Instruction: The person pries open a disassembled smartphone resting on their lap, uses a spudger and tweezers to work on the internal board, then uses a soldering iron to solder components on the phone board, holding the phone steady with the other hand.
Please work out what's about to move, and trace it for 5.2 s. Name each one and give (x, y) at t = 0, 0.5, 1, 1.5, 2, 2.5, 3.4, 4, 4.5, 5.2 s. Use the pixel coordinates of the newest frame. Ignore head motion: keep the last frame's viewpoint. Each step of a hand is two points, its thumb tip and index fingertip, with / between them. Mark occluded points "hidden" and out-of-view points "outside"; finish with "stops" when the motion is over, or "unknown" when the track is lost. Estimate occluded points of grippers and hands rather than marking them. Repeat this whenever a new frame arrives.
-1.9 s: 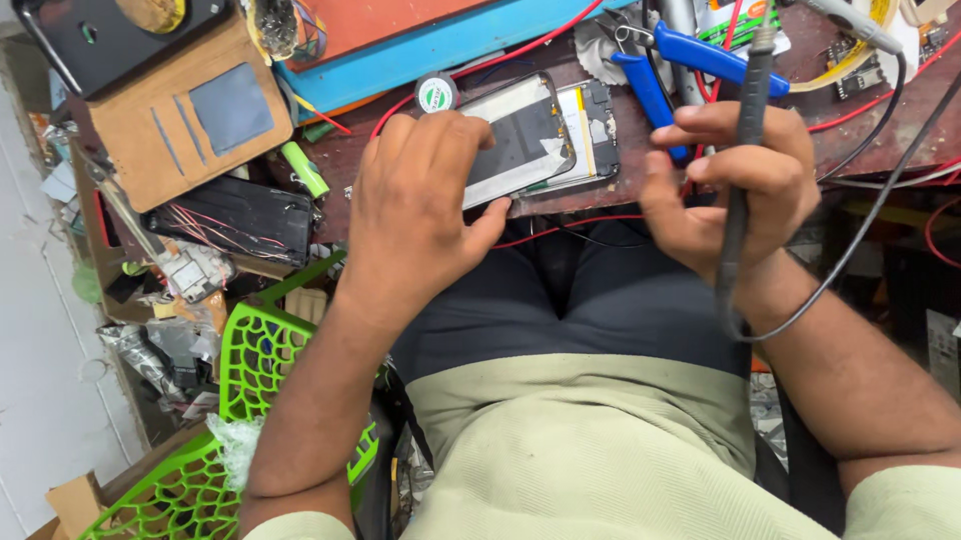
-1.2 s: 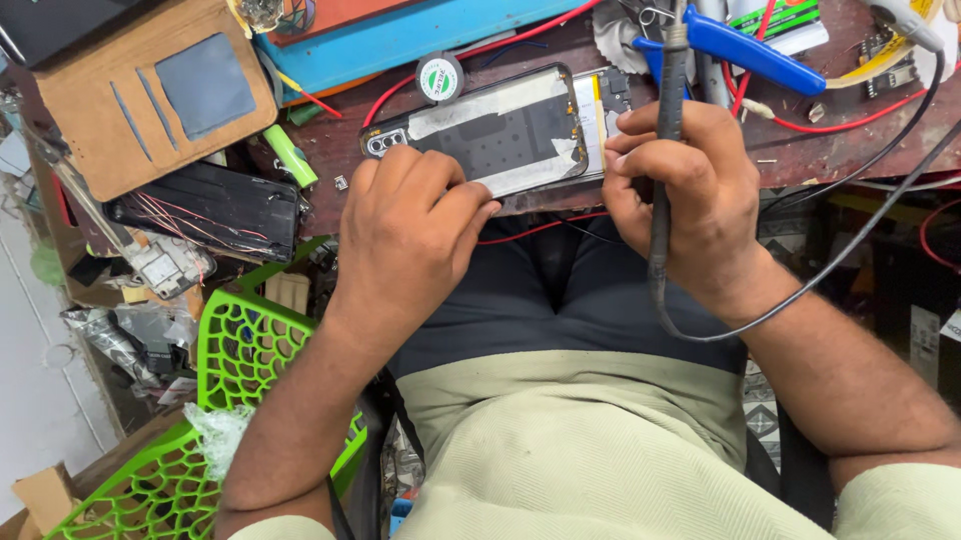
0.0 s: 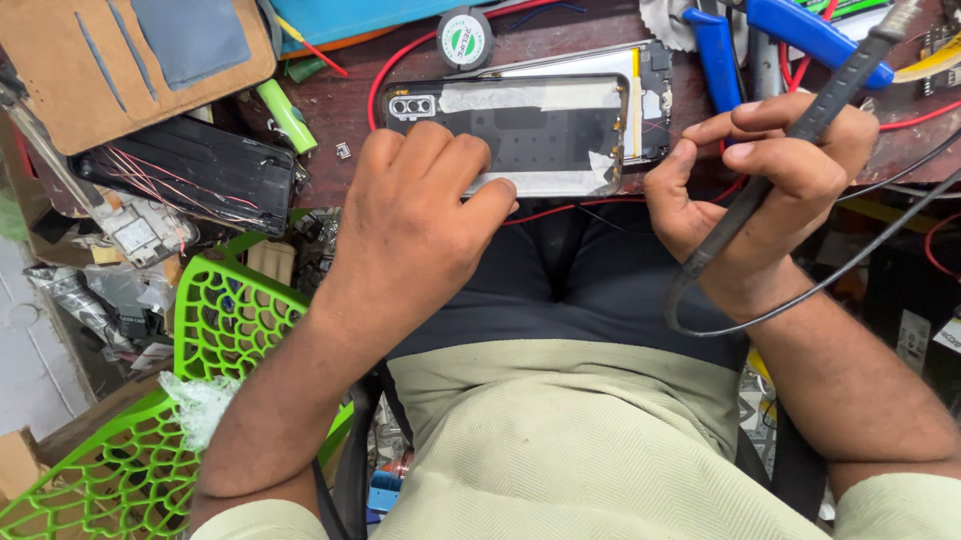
black soldering iron: (781, 162) (786, 163) (785, 172) (785, 182) (822, 184) (821, 171) (816, 167) (826, 188) stops
phone back cover with camera cutout: (503, 138) (506, 140) (509, 142) (508, 141) (508, 141) (508, 141) (508, 141) (510, 147) (508, 161) (507, 162)
left hand: (495, 203)/(491, 197) (604, 170)/(581, 164) (638, 143)/(625, 138) (646, 145)/(631, 143) (640, 169)/(624, 175) (656, 178)/(636, 170) (652, 170)/(644, 158) (622, 126)/(601, 134) (622, 140)/(605, 154) (620, 147)/(608, 151)
right hand: (698, 134)/(751, 149) (681, 137)/(756, 148) (649, 162)/(742, 181) (647, 172)/(744, 192) (680, 160)/(797, 148) (690, 154)/(803, 142) (692, 150)/(805, 140) (710, 165)/(819, 147) (716, 194)/(809, 172) (707, 206)/(773, 183)

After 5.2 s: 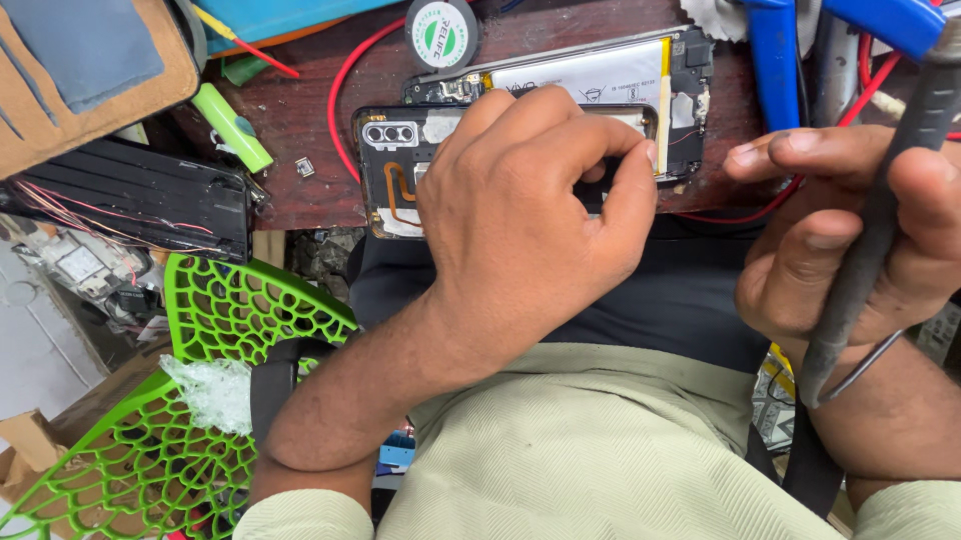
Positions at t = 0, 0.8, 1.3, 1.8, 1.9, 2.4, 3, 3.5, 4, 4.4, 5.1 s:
black soldering iron: (889, 202) (883, 199) (836, 256) (799, 278) (810, 268) (804, 270) (776, 289) (801, 264) (802, 285) (778, 302) (779, 307)
left hand: (641, 153)/(626, 157) (625, 152)/(600, 179) (614, 145)/(594, 177) (619, 148)/(602, 177) (618, 146)/(601, 176) (624, 146)/(608, 169) (628, 148)/(609, 175) (626, 146)/(605, 178) (626, 146)/(609, 175) (633, 143)/(611, 166) (632, 144)/(613, 163)
right hand: (740, 213)/(825, 196) (736, 224)/(790, 201) (752, 207)/(798, 179) (733, 225)/(763, 205) (744, 221)/(779, 204) (703, 210)/(761, 180) (680, 220)/(735, 212) (709, 218)/(767, 191) (694, 271)/(800, 269) (670, 242)/(774, 257) (675, 234)/(771, 255)

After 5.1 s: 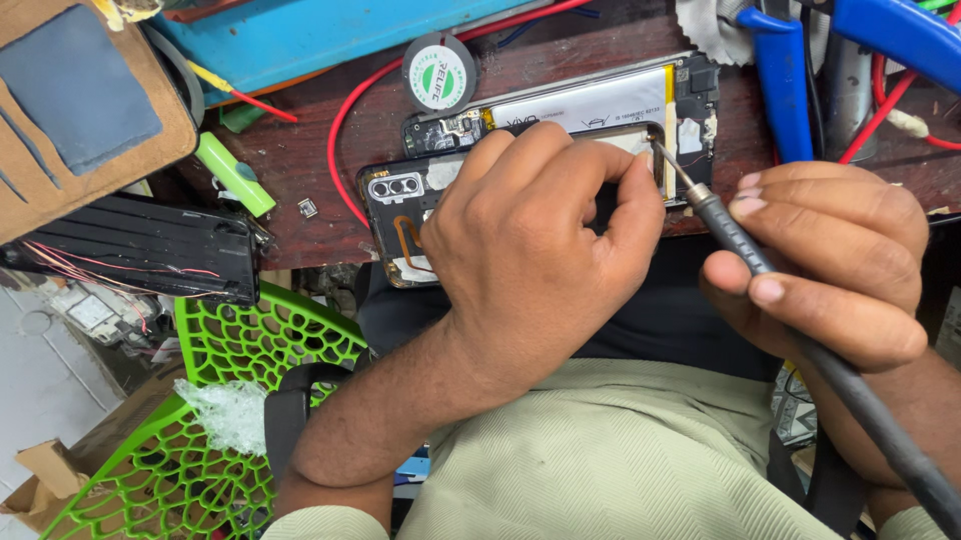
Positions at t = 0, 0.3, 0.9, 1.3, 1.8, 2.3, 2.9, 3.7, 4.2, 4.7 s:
black soldering iron: (799, 327) (811, 321) (798, 320) (796, 322) (786, 326) (787, 326) (797, 319) (793, 323) (819, 314) (826, 309)
right hand: (686, 252)/(788, 275) (700, 257)/(808, 275) (686, 249)/(793, 277) (682, 252)/(785, 277) (677, 239)/(763, 264) (681, 241)/(764, 262) (689, 241)/(773, 261) (690, 242)/(772, 262) (709, 242)/(814, 269) (723, 240)/(826, 263)

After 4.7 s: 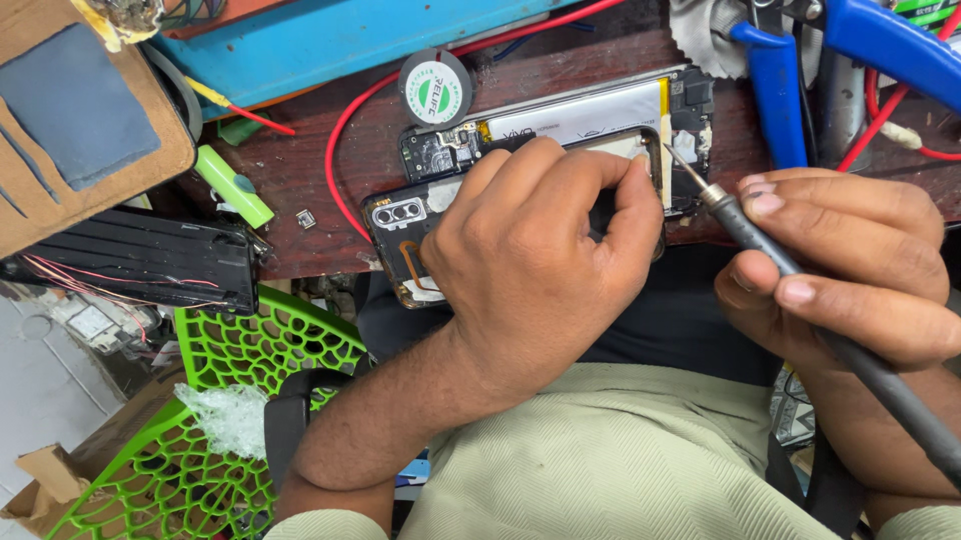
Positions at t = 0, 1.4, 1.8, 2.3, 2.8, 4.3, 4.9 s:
black soldering iron: (821, 318) (819, 314) (896, 278) (901, 300) (882, 240) (807, 158) (861, 178)
phone back cover with camera cutout: (514, 216) (514, 215) (513, 210) (499, 194) (494, 167) (494, 180) (496, 197)
left hand: (636, 166)/(614, 191) (637, 163)/(619, 185) (650, 186)/(609, 196) (544, 263)/(555, 179) (531, 246)/(555, 159) (531, 245)/(557, 158) (684, 209)/(681, 145)
right hand: (719, 249)/(821, 272) (718, 247)/(824, 268) (752, 250)/(861, 250) (775, 227)/(870, 210) (802, 182)/(850, 185) (719, 122)/(780, 146) (730, 129)/(855, 133)

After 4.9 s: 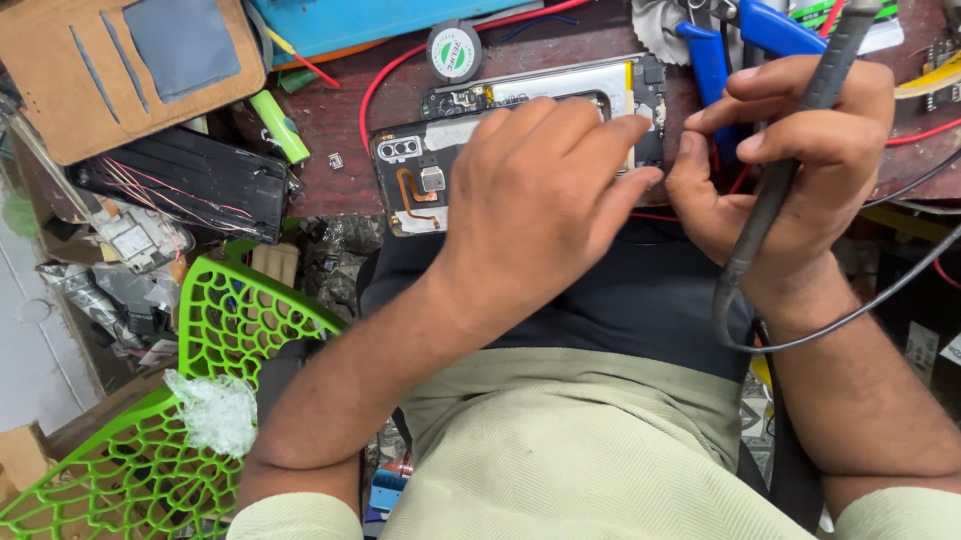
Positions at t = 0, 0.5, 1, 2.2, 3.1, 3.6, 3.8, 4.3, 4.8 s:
black soldering iron: (788, 162) (817, 168) (866, 203) (798, 185) (738, 178) (752, 180) (749, 179) (764, 179) (761, 178)
left hand: (648, 184)/(644, 125) (687, 138)/(668, 141) (675, 162)/(660, 151) (615, 171)/(608, 165) (617, 177)/(600, 179) (626, 178)/(615, 168) (623, 169)/(616, 160) (623, 184)/(613, 170) (624, 179)/(612, 178)
right hand: (689, 128)/(776, 119) (698, 138)/(811, 120) (716, 174)/(849, 154) (670, 158)/(779, 153) (639, 170)/(708, 162) (644, 180)/(722, 157) (647, 184)/(717, 158) (655, 180)/(740, 149) (651, 172)/(736, 146)

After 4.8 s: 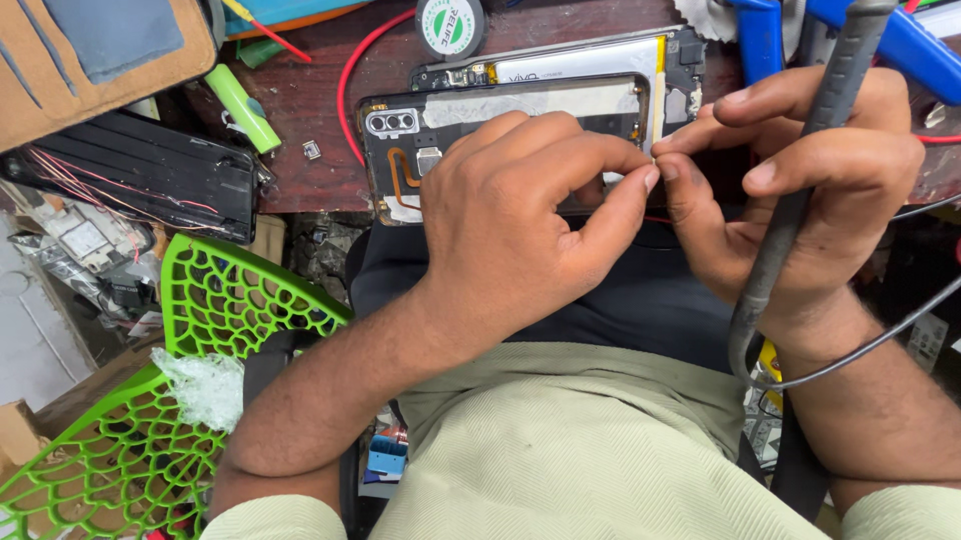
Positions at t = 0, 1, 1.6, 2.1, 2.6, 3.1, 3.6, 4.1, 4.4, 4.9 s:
black soldering iron: (805, 177) (876, 211) (804, 301) (778, 298) (766, 296) (751, 298) (749, 298) (749, 298) (765, 297) (755, 298)
left hand: (646, 174)/(633, 172) (625, 161)/(620, 133) (624, 162)/(620, 144) (628, 159)/(621, 146) (631, 163)/(619, 161) (633, 162)/(621, 160) (631, 164)/(623, 151) (632, 165)/(626, 147) stops
right hand: (674, 161)/(782, 142) (752, 206)/(822, 164) (730, 239)/(778, 231) (696, 236)/(744, 229) (697, 240)/(748, 241) (680, 246)/(729, 241) (683, 248)/(729, 244) (682, 243)/(724, 244) (696, 249)/(755, 247) (689, 245)/(745, 244)

